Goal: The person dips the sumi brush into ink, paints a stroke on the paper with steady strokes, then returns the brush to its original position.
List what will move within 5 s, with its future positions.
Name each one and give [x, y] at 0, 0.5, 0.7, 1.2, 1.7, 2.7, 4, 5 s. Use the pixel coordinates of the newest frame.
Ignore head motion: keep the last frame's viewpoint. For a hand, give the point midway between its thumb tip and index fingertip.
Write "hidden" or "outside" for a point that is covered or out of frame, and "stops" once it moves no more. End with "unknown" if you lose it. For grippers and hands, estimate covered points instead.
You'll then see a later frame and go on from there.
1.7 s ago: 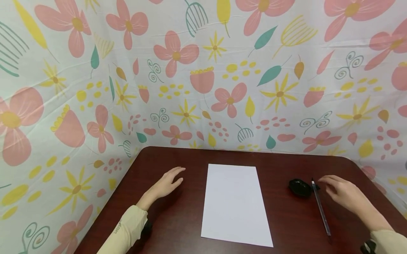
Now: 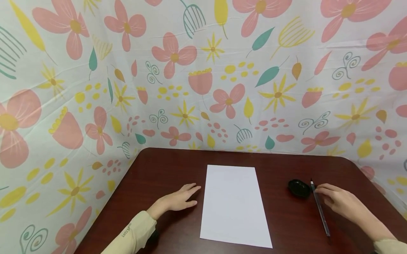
slender gray sumi brush: [320, 209] [320, 209] [320, 209] [320, 209] [320, 208] [315, 203] [305, 185] [312, 178]
right hand: [323, 194] [321, 198] [322, 199] [321, 203] [321, 203] [320, 202] [313, 185] [317, 179]

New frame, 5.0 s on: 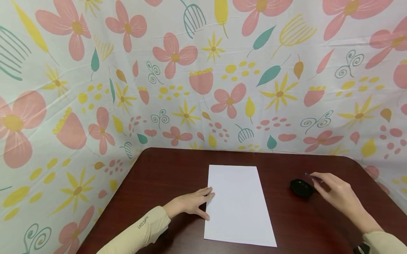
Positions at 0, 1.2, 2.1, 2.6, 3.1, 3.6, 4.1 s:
slender gray sumi brush: [314, 178] [322, 166] [325, 166] [324, 167] [322, 169] [320, 167] [321, 164]
right hand: [319, 179] [325, 169] [327, 169] [325, 170] [323, 173] [321, 173] [322, 170]

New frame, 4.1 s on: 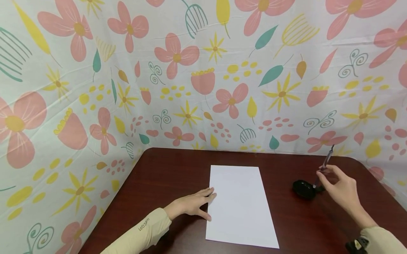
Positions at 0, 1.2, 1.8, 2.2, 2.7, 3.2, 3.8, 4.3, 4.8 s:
slender gray sumi brush: [324, 165] [335, 157] [333, 155] [330, 152] [323, 150] [311, 148] [294, 148] [279, 149] [270, 152]
right hand: [326, 171] [335, 160] [332, 157] [328, 154] [321, 152] [310, 149] [293, 152] [280, 154] [273, 156]

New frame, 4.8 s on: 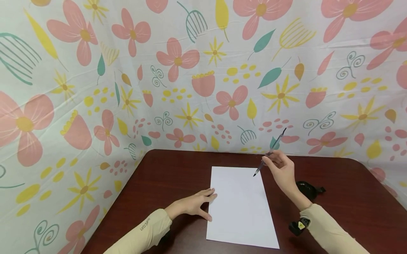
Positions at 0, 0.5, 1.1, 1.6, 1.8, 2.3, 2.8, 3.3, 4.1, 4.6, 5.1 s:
slender gray sumi brush: [270, 152] [261, 156] [254, 159] [248, 162] [247, 163] [243, 163] [240, 166] stops
right hand: [272, 157] [264, 159] [256, 163] [251, 166] [249, 165] [246, 167] [243, 170] [241, 171] stops

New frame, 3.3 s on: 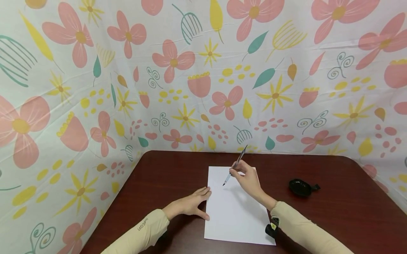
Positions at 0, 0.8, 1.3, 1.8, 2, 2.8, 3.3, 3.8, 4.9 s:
slender gray sumi brush: [235, 166] [232, 168] [233, 168] [234, 168] [236, 167] [239, 168] [241, 167] [243, 167] [246, 166]
right hand: [237, 170] [235, 172] [235, 173] [237, 172] [239, 172] [242, 171] [243, 171] [245, 171] [250, 170]

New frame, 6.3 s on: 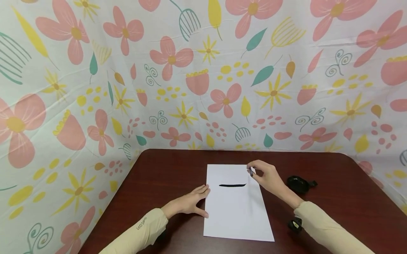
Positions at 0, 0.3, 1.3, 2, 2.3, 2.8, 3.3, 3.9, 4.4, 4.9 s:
slender gray sumi brush: [250, 171] [252, 173] [264, 179] [276, 181] [280, 181] [285, 183] [291, 185] [296, 189] [303, 191] [307, 190]
right hand: [255, 170] [257, 172] [269, 176] [281, 179] [285, 180] [291, 181] [296, 183] [301, 188] [308, 190] [312, 190]

